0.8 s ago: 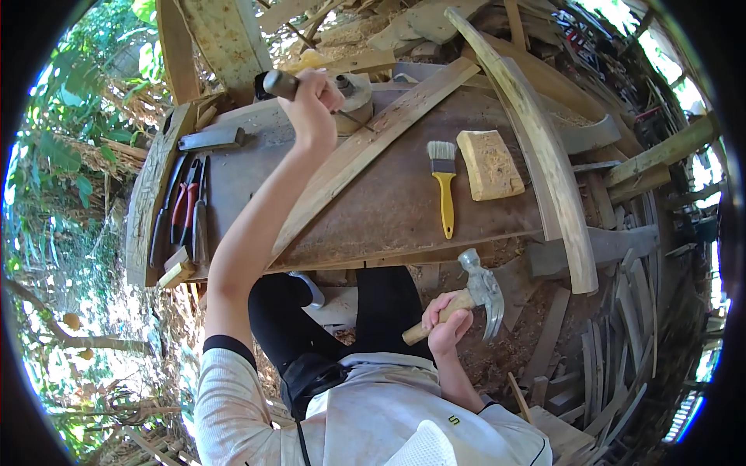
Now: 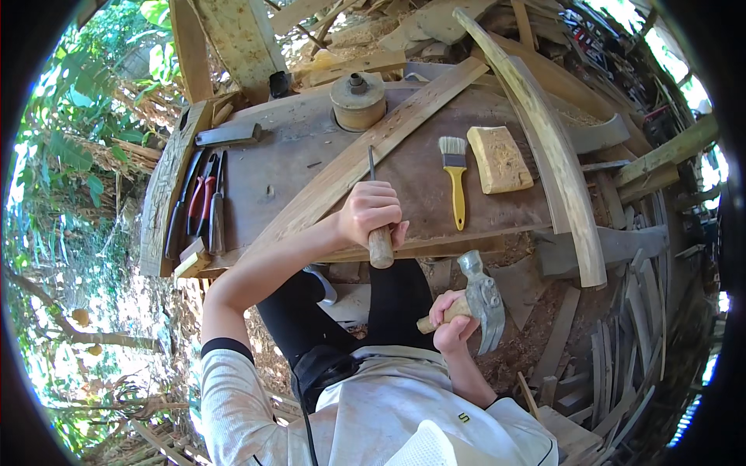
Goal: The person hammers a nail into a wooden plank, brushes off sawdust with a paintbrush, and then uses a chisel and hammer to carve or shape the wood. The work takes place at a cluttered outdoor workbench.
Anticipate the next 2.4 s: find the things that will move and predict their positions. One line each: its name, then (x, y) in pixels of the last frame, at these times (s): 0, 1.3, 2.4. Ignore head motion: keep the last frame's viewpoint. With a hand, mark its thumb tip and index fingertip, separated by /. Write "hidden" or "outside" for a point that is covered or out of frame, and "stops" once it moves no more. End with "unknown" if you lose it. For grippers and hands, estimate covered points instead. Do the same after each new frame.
chisel with wooden handle: (377, 212) (394, 204) (396, 200)
claw hammer with wooden handle: (464, 306) (461, 350) (436, 309)
left hand: (402, 217)/(385, 222) (417, 216)/(402, 218) (418, 216)/(406, 213)
right hand: (460, 324)/(445, 304) (428, 332)/(437, 334) (416, 314)/(425, 313)

